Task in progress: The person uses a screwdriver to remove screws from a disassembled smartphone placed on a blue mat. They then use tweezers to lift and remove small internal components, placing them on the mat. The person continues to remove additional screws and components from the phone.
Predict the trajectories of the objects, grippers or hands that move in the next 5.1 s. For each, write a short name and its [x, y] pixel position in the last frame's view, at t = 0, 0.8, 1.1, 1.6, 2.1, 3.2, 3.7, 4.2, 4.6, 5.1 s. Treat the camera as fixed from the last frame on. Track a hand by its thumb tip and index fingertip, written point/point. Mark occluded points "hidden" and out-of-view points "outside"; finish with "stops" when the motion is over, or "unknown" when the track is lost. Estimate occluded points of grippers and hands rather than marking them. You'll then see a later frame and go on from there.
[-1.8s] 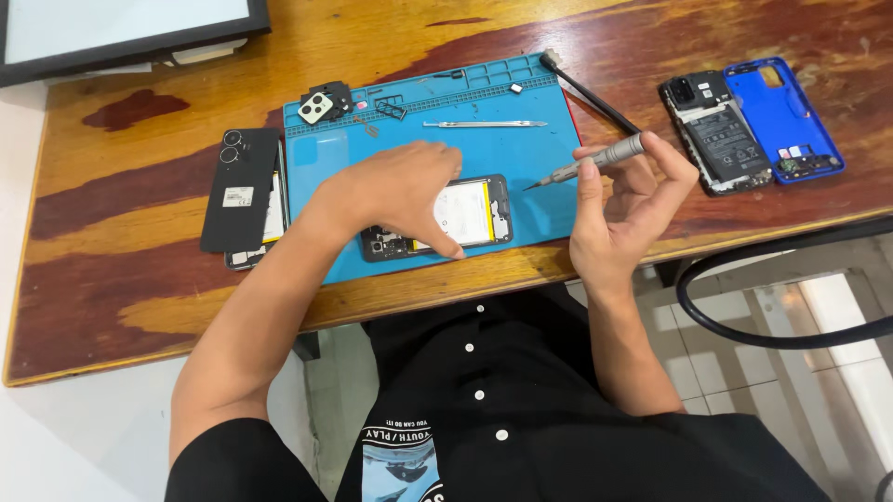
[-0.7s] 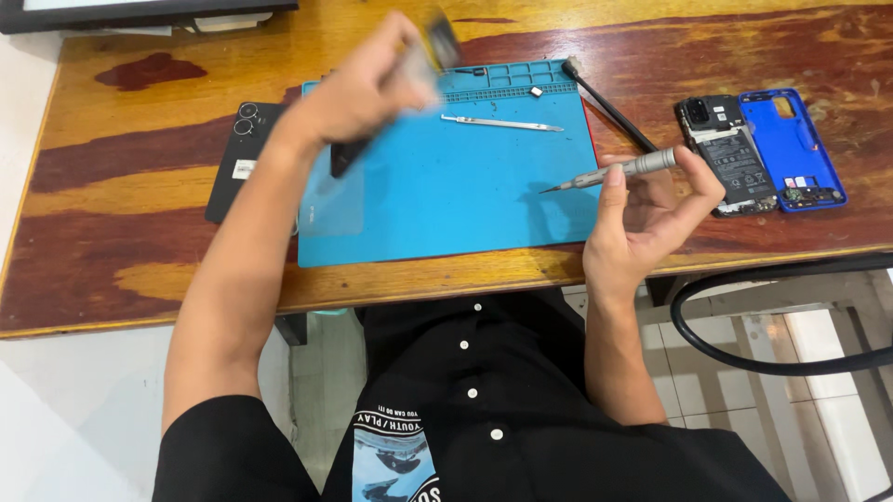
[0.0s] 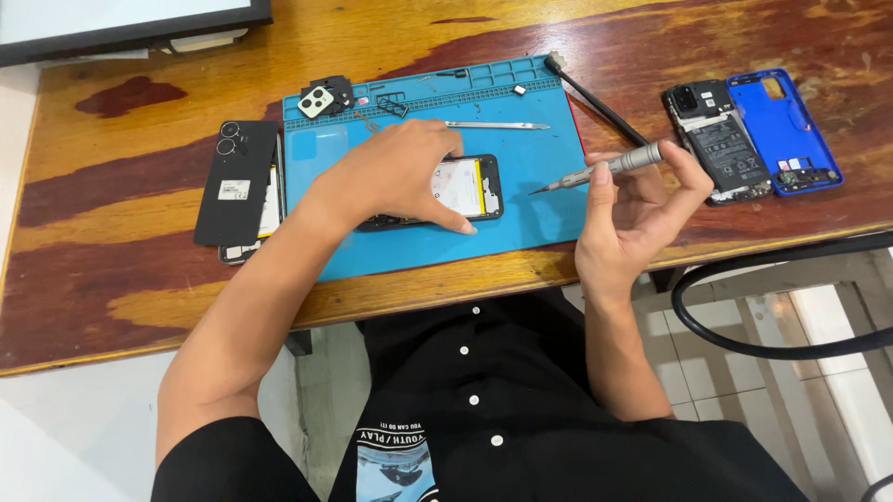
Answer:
silver precision screwdriver: [607, 167] [605, 169] [603, 168] [602, 166] [604, 166] [588, 163] [580, 166] stops
left hand: [466, 235]/[450, 158] [475, 152]/[461, 114] [461, 130]/[449, 124] [455, 128]/[456, 113] [492, 120]/[484, 116] [516, 140]/[506, 163] [510, 124]/[504, 157] [511, 120]/[508, 156] [515, 127]/[506, 160] [520, 167]/[509, 168]
right hand: [601, 167]/[659, 154] [600, 168]/[661, 150] [597, 168]/[659, 150] [597, 166]/[656, 148] [599, 163]/[658, 145] [590, 166]/[641, 151] [579, 173]/[632, 166] [580, 174]/[632, 169] [579, 175]/[630, 168] [574, 175]/[632, 155]

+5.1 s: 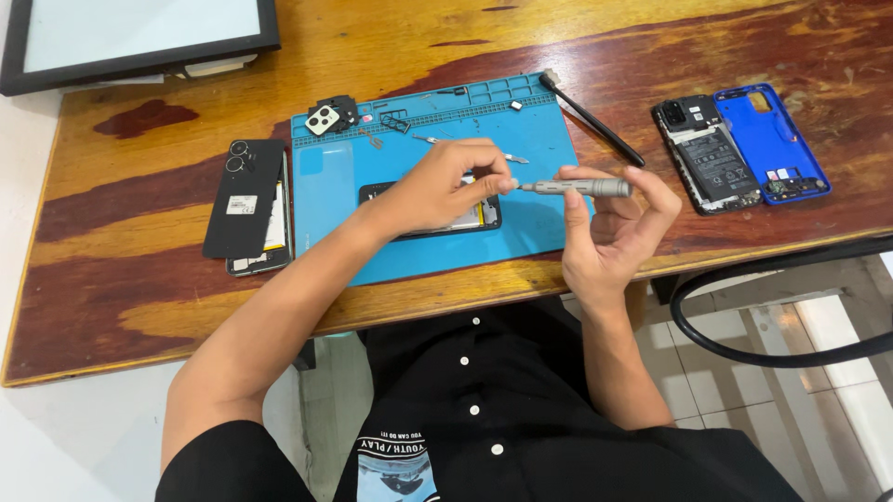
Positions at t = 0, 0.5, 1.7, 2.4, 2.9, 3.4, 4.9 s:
silver precision screwdriver: [572, 187] [544, 185] [505, 178] [511, 180] [479, 186] [468, 169] [512, 184]
slim metal pry tool: [472, 149] [472, 149] [472, 149] [473, 149] [436, 165] stops
left hand: [516, 185]/[505, 187] [484, 248]/[497, 205] [452, 152]/[445, 144] [492, 127]/[491, 116] [491, 117]/[481, 112] [460, 140]/[453, 138] [475, 165]/[475, 179]
right hand: [570, 192]/[626, 172] [539, 193]/[576, 168] [500, 199]/[516, 157] [505, 197]/[525, 159] [483, 198]/[480, 168] [464, 184]/[470, 148] [500, 184]/[541, 186]

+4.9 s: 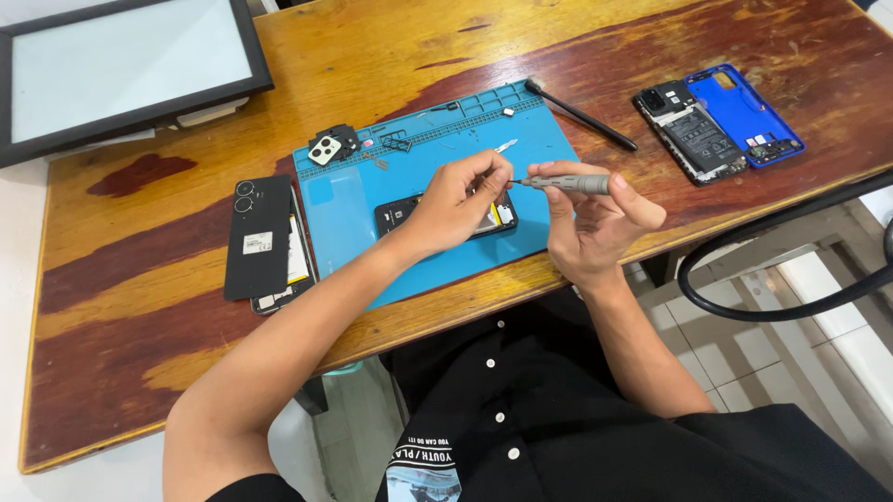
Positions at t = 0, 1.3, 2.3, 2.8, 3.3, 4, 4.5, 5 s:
silver precision screwdriver: [565, 183] [515, 162] [517, 152] [518, 151] [511, 157] [519, 153] [530, 157] [540, 153]
left hand: [508, 173]/[506, 188] [458, 151]/[455, 145] [457, 138]/[455, 135] [458, 134]/[444, 127] [455, 134]/[446, 131] [486, 144]/[481, 148] stops
right hand: [546, 186]/[606, 179] [518, 178]/[528, 145] [507, 166]/[525, 127] [507, 161]/[523, 128] [506, 171]/[516, 133] [515, 163]/[528, 129] [517, 160]/[545, 137] [525, 159]/[561, 122]

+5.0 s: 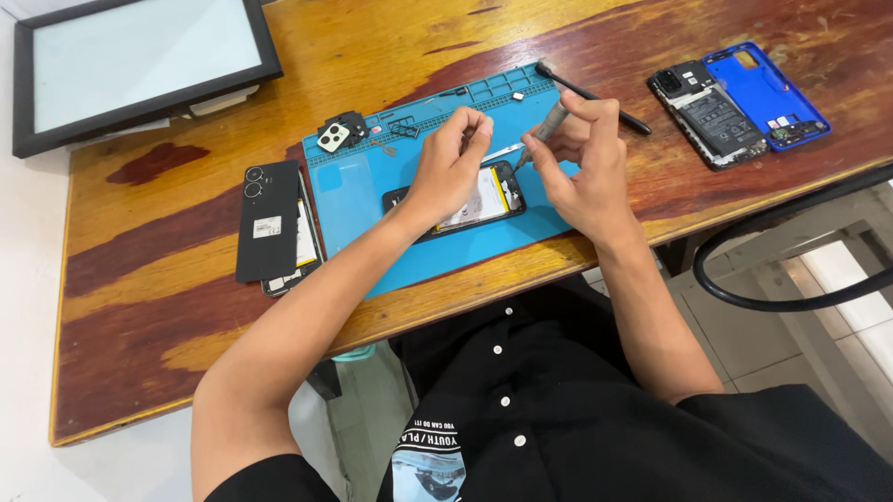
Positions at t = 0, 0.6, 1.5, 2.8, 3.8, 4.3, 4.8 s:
silver precision screwdriver: [544, 132] [557, 131] [553, 138] [568, 124] [571, 124] [552, 138] [554, 140]
left hand: [492, 125]/[486, 136] [495, 130]/[492, 146] [489, 126]/[491, 147] [486, 125]/[496, 134] [490, 128]/[492, 135] [471, 108]/[474, 148] [474, 115]/[484, 148]
right hand: [529, 139]/[565, 99] [543, 136]/[596, 115] [540, 139]/[594, 122] [554, 125]/[605, 114] [553, 127]/[608, 112] [540, 141]/[595, 119] [538, 141]/[597, 121]

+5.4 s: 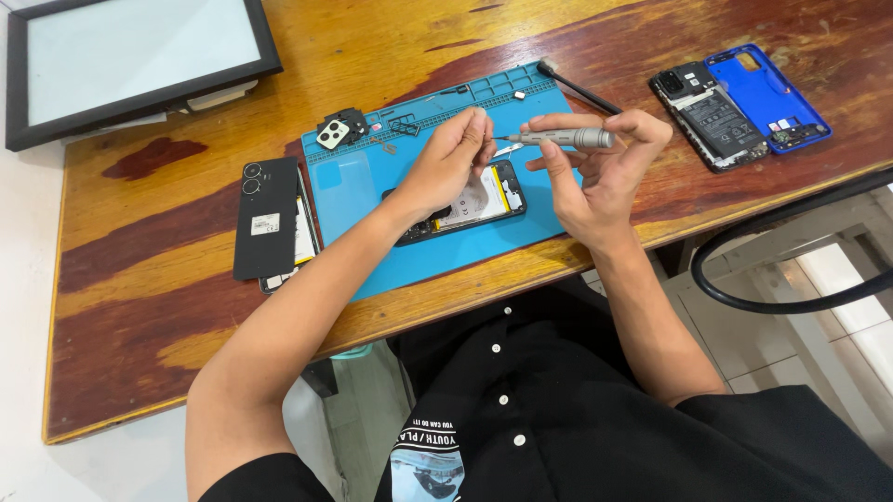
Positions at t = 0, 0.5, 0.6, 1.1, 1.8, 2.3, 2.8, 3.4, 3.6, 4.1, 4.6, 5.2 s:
silver precision screwdriver: [558, 138] [555, 141] [555, 141] [557, 139] [540, 141] [528, 149] [513, 146] [516, 144] [511, 147] [508, 144] [513, 142] [515, 142]
left hand: [483, 117]/[487, 145] [488, 122]/[489, 150] [489, 122]/[490, 151] [500, 132]/[492, 151] [503, 134]/[510, 171] [502, 134]/[501, 178] [470, 104]/[495, 141] [466, 105]/[494, 146] stops
right hand: [544, 138]/[601, 121] [542, 143]/[598, 126] [542, 143]/[598, 126] [545, 144]/[601, 124] [531, 146]/[564, 107] [519, 157]/[539, 118] [511, 162]/[516, 118] [512, 157]/[521, 116] [517, 161]/[521, 129] [511, 169]/[516, 125] [512, 160]/[523, 115] [512, 160]/[523, 112]

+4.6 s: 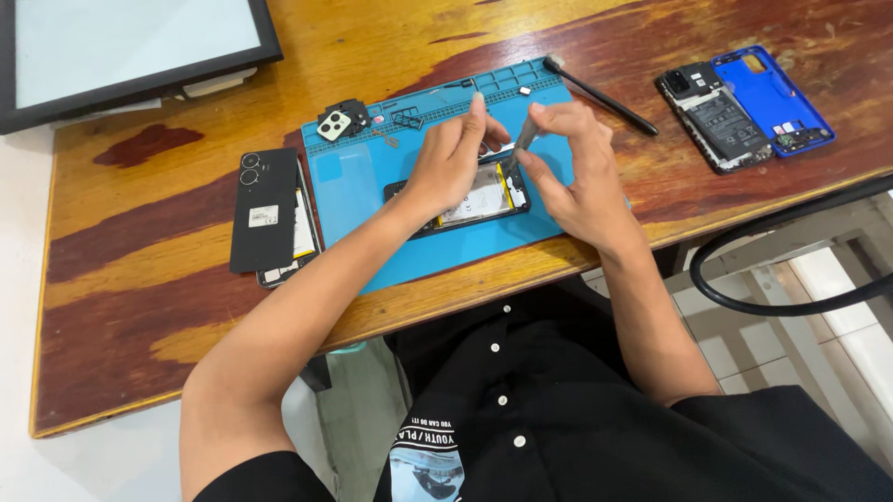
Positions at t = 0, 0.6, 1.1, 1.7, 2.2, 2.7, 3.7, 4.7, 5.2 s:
silver precision screwdriver: [523, 138] [525, 137] [535, 137] [582, 117] [591, 114] [601, 108] [555, 143] stops
left hand: [478, 100]/[502, 142] [480, 102]/[505, 145] [484, 103]/[504, 143] [483, 121]/[488, 113] [495, 125]/[492, 117] [501, 114]/[490, 114] [476, 123]/[479, 144] [479, 123]/[481, 147] [482, 127]/[484, 152]
right hand: [521, 156]/[535, 110] [521, 156]/[535, 107] [518, 152]/[547, 106] [568, 121]/[627, 86] [575, 119]/[634, 83] [579, 113]/[641, 74] [552, 150]/[573, 131] stops

